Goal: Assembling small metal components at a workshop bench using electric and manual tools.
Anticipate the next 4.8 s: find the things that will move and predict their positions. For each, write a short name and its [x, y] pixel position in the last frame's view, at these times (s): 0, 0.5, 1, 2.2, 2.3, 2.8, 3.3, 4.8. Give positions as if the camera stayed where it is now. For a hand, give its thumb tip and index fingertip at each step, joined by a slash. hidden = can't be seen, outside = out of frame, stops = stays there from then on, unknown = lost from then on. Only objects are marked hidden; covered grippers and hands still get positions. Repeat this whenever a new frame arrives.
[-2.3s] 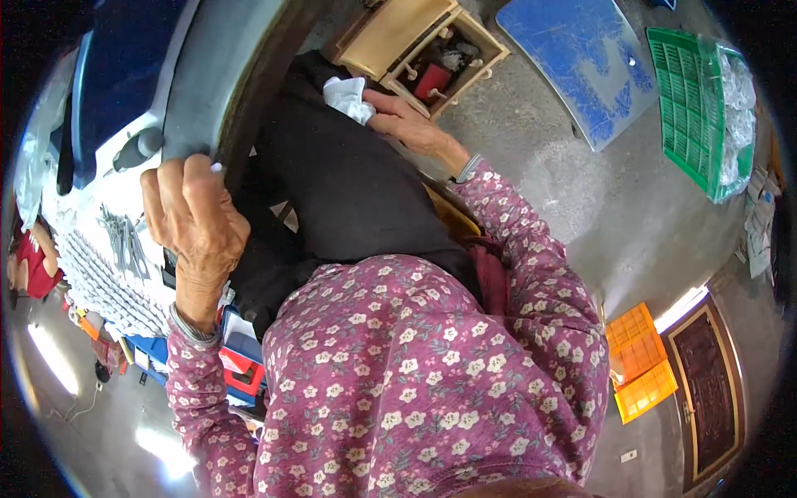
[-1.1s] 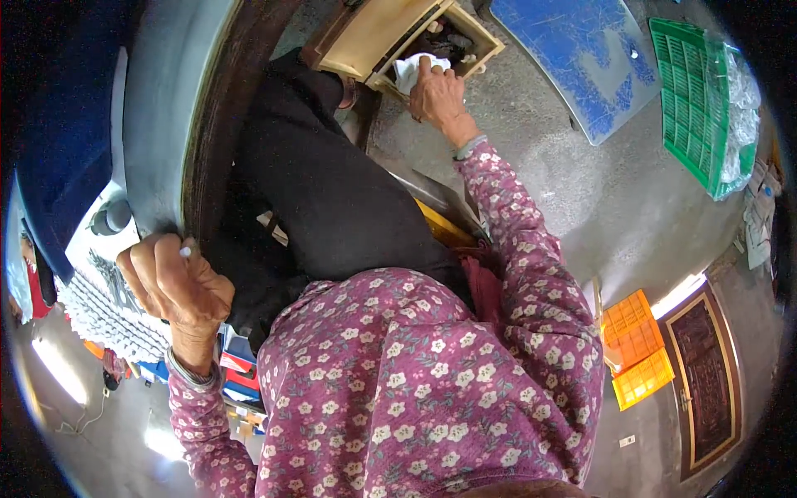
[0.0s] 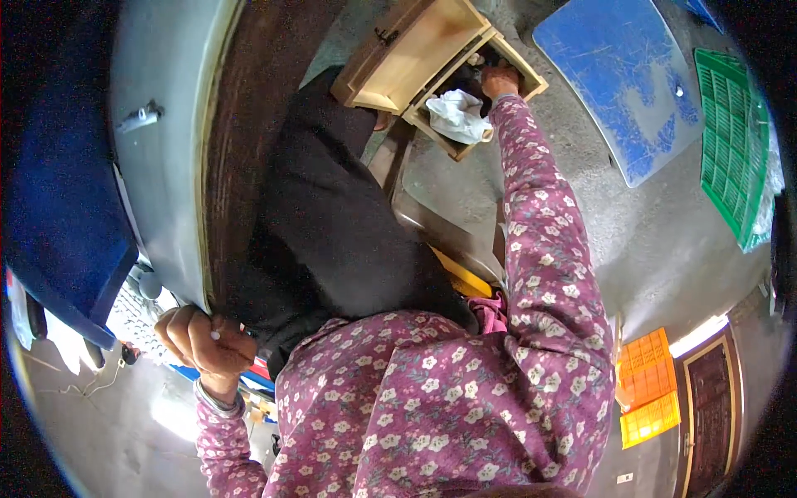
metal drawing compass with white head: [215, 335] [213, 331] [215, 280] [269, 337] [275, 339] [250, 357] [223, 349] hidden
screwdriver with gray wrapped handle and yellow collar: hidden hidden [520, 164] [341, 340] [341, 348] [315, 373] [296, 368] [292, 397]
metal screwdriver shaft with black sleeve: hidden hidden [492, 142] [305, 315] [303, 323] [259, 346] [243, 343] [182, 388]
left hand: [210, 323]/[201, 309] [210, 317]/[197, 305] [210, 285]/[199, 275] [278, 350]/[272, 330] [280, 352]/[279, 330] [254, 368]/[256, 351] [227, 362]/[224, 339] [158, 389]/[161, 383]
right hand: [485, 73]/[487, 70] [485, 82]/[488, 78] [539, 172]/[532, 155] [339, 354]/[329, 327] [335, 357]/[329, 335] [291, 373]/[301, 354] [270, 358]/[283, 360] [264, 387]/[280, 393]

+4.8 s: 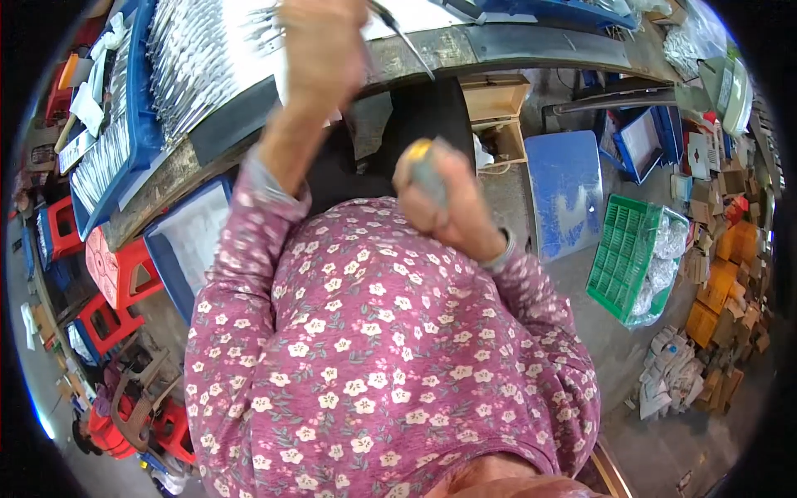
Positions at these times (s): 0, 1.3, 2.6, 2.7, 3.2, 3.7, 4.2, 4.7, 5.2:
metal drawing compass with white head: hidden [465, 43] [375, 21] [365, 19] [353, 18] [345, 22] [382, 48] [399, 54] [420, 54]
screwdriver with gray wrapped handle and yellow collar: [427, 174] [509, 102] [467, 91] [463, 91] [452, 98] [443, 100] [438, 99] [445, 104] [459, 105]
metal screwdriver shaft with black sleeve: [398, 34] [480, 104] [437, 45] [425, 42] [411, 40] [401, 43] [417, 63] [420, 51] [427, 60]
left hand: outside/[380, 4] [497, 49]/[486, 54] [401, 12]/[402, 18] [393, 12]/[392, 16] [392, 3]/[389, 8] [385, 7]/[383, 15] [419, 51]/[413, 54] [437, 64]/[426, 71] [450, 65]/[440, 67]
right hand: [453, 127]/[417, 162] [496, 94]/[492, 73] [452, 94]/[450, 67] [446, 100]/[445, 69] [431, 109]/[436, 66] [423, 111]/[428, 70] [415, 108]/[426, 65] [425, 108]/[434, 71] [443, 108]/[450, 73]

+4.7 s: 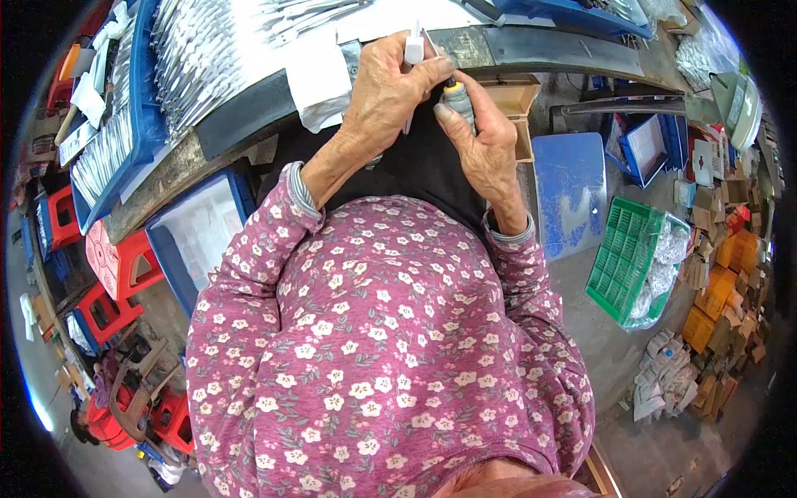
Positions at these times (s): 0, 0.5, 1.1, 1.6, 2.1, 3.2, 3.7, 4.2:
metal drawing compass with white head: [413, 52] [435, 53] [404, 62] [384, 56] [363, 56] [364, 72] [363, 73] [373, 72]
screwdriver with gray wrapped handle and yellow collar: [458, 106] [472, 106] [470, 122] [449, 122] [449, 126] [434, 133] [419, 134] hidden
metal screwdriver shaft with black sleeve: [435, 50] [442, 59] [451, 71] [418, 81] [420, 81] [397, 95] [393, 98] [384, 91]
left hand: [452, 65]/[441, 71] [466, 66]/[455, 67] [414, 55]/[418, 51] [392, 62]/[393, 50] [367, 69]/[378, 59] [371, 87]/[364, 79] [362, 85]/[356, 75] [370, 88]/[360, 74]
right hand: [438, 109]/[448, 71] [457, 109]/[464, 74] [475, 111]/[449, 82] [436, 125]/[431, 88] [435, 129]/[427, 89] [417, 139]/[411, 101] [418, 139]/[408, 95] [416, 140]/[393, 102]

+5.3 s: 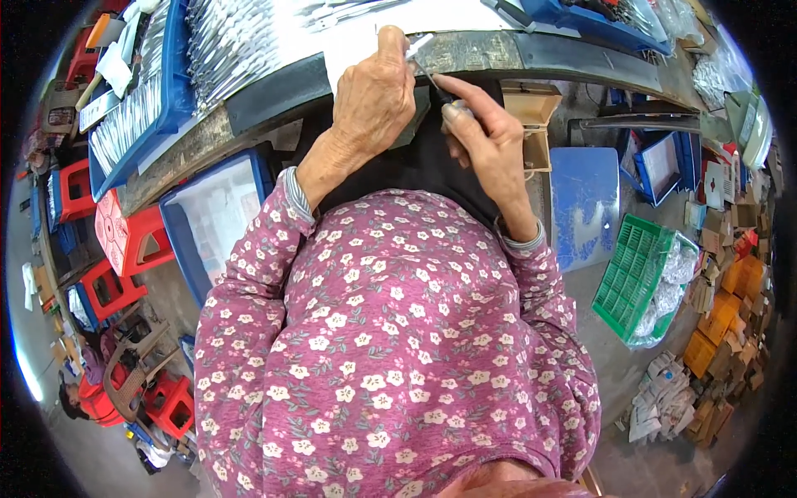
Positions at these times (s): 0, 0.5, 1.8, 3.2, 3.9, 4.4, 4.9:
metal drawing compass with white head: [415, 49] [407, 56] [415, 47] [396, 50] [432, 71] [390, 58] [346, 45]
screwdriver with gray wrapped handle and yellow collar: [458, 113] [460, 121] [455, 140] [511, 130] [534, 105] [441, 81] [415, 67]
metal screwdriver shaft with black sleeve: [431, 80] [428, 83] [423, 76] [504, 101] [543, 95] [433, 64] [391, 43]
left hand: [411, 62]/[401, 50] [408, 70]/[396, 58] [408, 60]/[400, 52] [405, 61]/[396, 49] [460, 92]/[456, 65] [439, 64]/[435, 53] [390, 51]/[393, 46]
right hand: [452, 111]/[437, 83] [446, 115]/[439, 82] [446, 109]/[429, 83] [499, 154]/[482, 130] [531, 121]/[519, 60] [426, 117]/[430, 22] outside

